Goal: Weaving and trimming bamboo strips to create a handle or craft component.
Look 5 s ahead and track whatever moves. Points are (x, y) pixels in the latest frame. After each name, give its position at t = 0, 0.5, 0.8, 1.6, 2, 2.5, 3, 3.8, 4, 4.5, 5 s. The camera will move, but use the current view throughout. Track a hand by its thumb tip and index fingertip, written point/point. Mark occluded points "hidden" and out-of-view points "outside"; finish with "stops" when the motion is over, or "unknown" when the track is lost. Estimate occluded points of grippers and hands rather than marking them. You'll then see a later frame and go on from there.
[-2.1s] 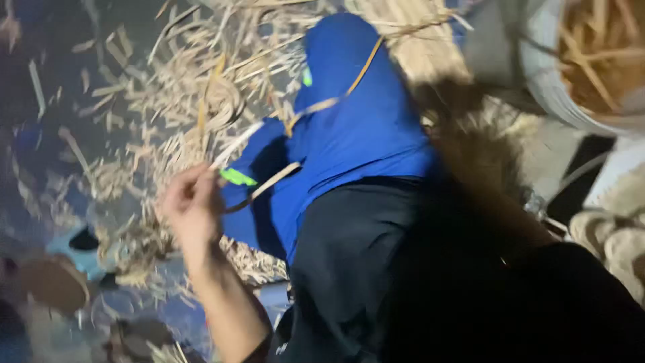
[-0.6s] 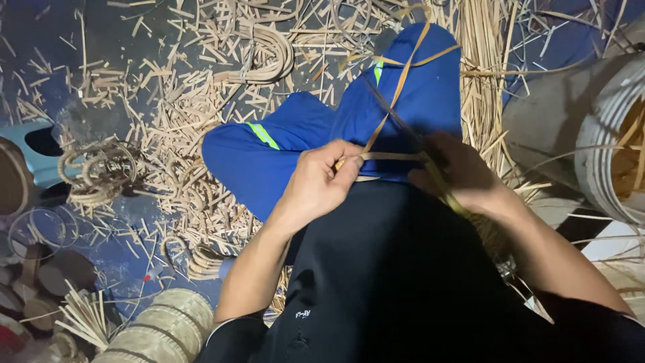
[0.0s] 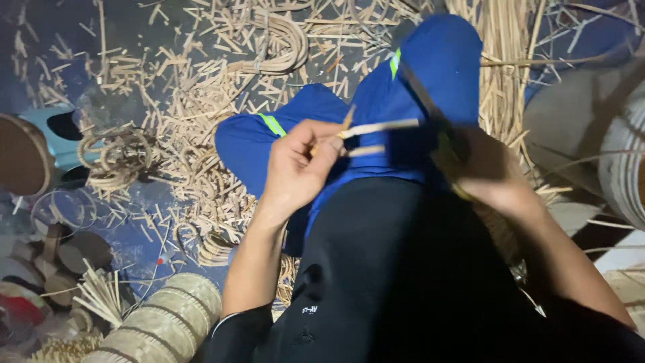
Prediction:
U-shaped wrapped rattan handle: (348, 135) (359, 126) (359, 139) (362, 138) (361, 146) (371, 165) stops
scissors with yellow handles: (439, 123) (405, 108) (453, 101) stops
thin orange binding strip: (349, 117) (348, 131) (357, 99) (359, 97) (380, 107) (390, 145) (385, 164) (385, 168) (382, 167) (383, 169) (389, 162)
left hand: (342, 145)/(348, 137) (345, 139)/(348, 125) (351, 140)/(357, 130) (354, 141)/(359, 133) (356, 149)/(355, 139) (364, 167)/(370, 160) (366, 166)/(374, 156) (369, 169)/(377, 160) stops
right hand: (442, 171)/(453, 137) (390, 155)/(394, 123) (360, 114)/(366, 115) (362, 117)/(367, 112) (376, 111)/(381, 123) (409, 130)/(390, 130) (397, 163)/(393, 162) (397, 164)/(403, 160) (398, 166)/(412, 162) (392, 162)/(402, 161) (386, 174)/(397, 155)

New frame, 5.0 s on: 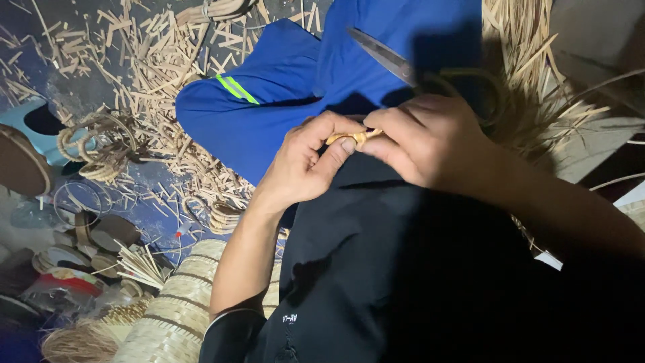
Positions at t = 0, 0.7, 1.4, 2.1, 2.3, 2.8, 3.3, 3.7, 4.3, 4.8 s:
thin orange binding strip: (369, 134) (364, 133) (368, 136) (369, 139) (372, 138) (377, 147) (388, 142) (369, 138) (374, 139) (381, 140)
right hand: (367, 151)/(375, 127) (378, 129)/(370, 125) (381, 148)/(371, 136) (379, 151)/(379, 137) (382, 150)/(372, 128) (380, 142)/(386, 141) (387, 125)/(388, 127) (380, 139)/(383, 139) (389, 147)/(375, 136) (390, 135)/(390, 131)

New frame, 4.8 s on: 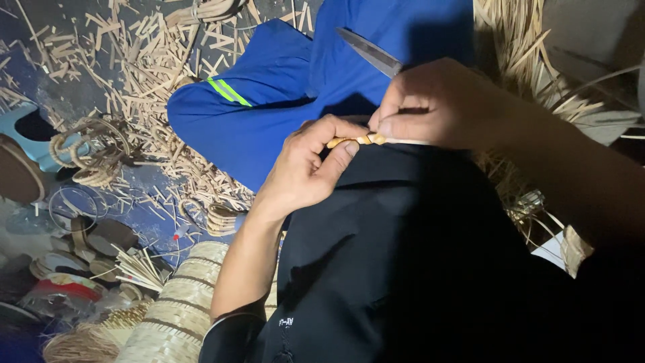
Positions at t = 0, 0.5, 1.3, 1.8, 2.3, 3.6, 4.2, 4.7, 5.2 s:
U-shaped wrapped rattan handle: (357, 140) (352, 140) (350, 139) (352, 139) (352, 142) (307, 113) (316, 117) (304, 103) (310, 98)
thin orange binding strip: (375, 138) (363, 140) (362, 136) (369, 135) (367, 141) (320, 114) (332, 102) (316, 101) (323, 100)
left hand: (354, 145)/(361, 134) (354, 145)/(360, 133) (351, 142)/(355, 134) (354, 140)/(360, 133) (352, 144)/(360, 137) (311, 124)/(299, 116) (331, 130)/(320, 121) (315, 123)/(309, 115) (318, 114)/(308, 95)
right hand: (385, 133)/(384, 128) (373, 137)/(380, 129) (372, 135)/(378, 130) (383, 133)/(388, 138) (374, 135)/(382, 130) (351, 139)/(351, 133) (354, 107)/(346, 91) (349, 99)/(352, 82) (342, 103)/(335, 92)

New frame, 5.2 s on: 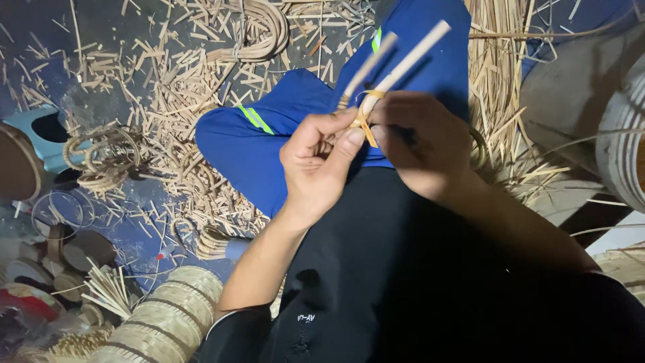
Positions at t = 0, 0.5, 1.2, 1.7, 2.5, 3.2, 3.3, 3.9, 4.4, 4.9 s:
U-shaped wrapped rattan handle: (355, 119) (354, 117) (347, 99) (298, 112) (315, 114) (326, 125) (327, 123) (332, 136) (333, 126) (326, 136)
thin orange binding strip: (365, 123) (370, 116) (361, 119) (311, 123) (326, 104) (343, 104) (341, 101) (336, 153) (347, 113) (342, 123)
left hand: (355, 135)/(351, 118) (365, 130)/(359, 123) (361, 133)/(360, 123) (301, 133)/(288, 123) (320, 141)/(309, 124) (332, 147)/(319, 145) (331, 149)/(320, 145) (329, 163)/(322, 164) (335, 160)/(323, 147) (333, 167)/(323, 151)
right hand: (381, 128)/(381, 116) (385, 139)/(386, 136) outside/(319, 304) unknown

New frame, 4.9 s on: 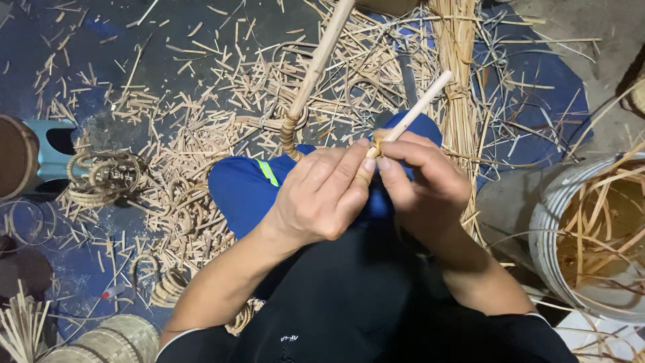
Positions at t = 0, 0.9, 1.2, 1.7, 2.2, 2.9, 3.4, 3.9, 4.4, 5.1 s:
U-shaped wrapped rattan handle: (363, 153) (372, 153) (372, 160) (374, 171) (373, 167) (377, 173) (371, 157) (372, 153) (359, 176) (347, 177)
thin orange binding strip: (376, 146) (385, 148) (386, 153) (386, 165) (385, 160) (387, 166) (365, 170) (362, 158) (354, 179) (349, 177)
left hand: (364, 173)/(365, 156) (372, 172)/(361, 166) (370, 171)/(371, 155) (379, 183)/(376, 174) (379, 175)/(376, 168) (378, 188)/(375, 175) (361, 176)/(359, 168) (351, 170)/(353, 154) (352, 179)/(357, 168) (349, 184)/(337, 185)
right hand: (382, 159)/(386, 143) (386, 167)/(388, 159) (396, 171)/(400, 151) (395, 182)/(401, 170) (385, 177)/(404, 165) (387, 185)/(398, 172) (381, 174)/(393, 161) (377, 158)/(382, 149) (373, 174)/(370, 165) (360, 178)/(358, 174)

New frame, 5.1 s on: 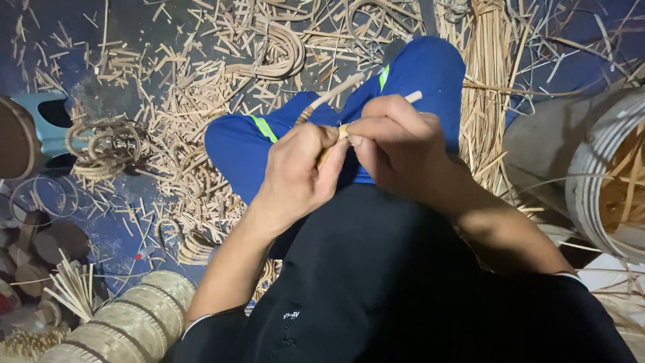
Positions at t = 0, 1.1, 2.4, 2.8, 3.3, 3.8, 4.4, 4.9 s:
U-shaped wrapped rattan handle: (341, 133) (341, 149) (346, 134) (344, 135) (345, 135) (339, 130) (356, 156) (356, 220)
thin orange binding strip: (343, 133) (348, 143) (356, 128) (355, 126) (354, 124) (346, 122) (359, 124) (326, 191)
left hand: (344, 141)/(328, 145) (343, 154)/(339, 132) (345, 147)/(352, 123) (346, 142)/(351, 116) (341, 143)/(346, 127) (339, 143)/(337, 130) (331, 180)/(337, 129) (320, 187)/(335, 184)
right hand: (358, 132)/(353, 128) (365, 148)/(364, 144) (362, 138)/(372, 133) (364, 133)/(372, 129) (359, 136)/(366, 130) (352, 133)/(359, 124) (367, 137)/(369, 132) (337, 195)/(340, 194)

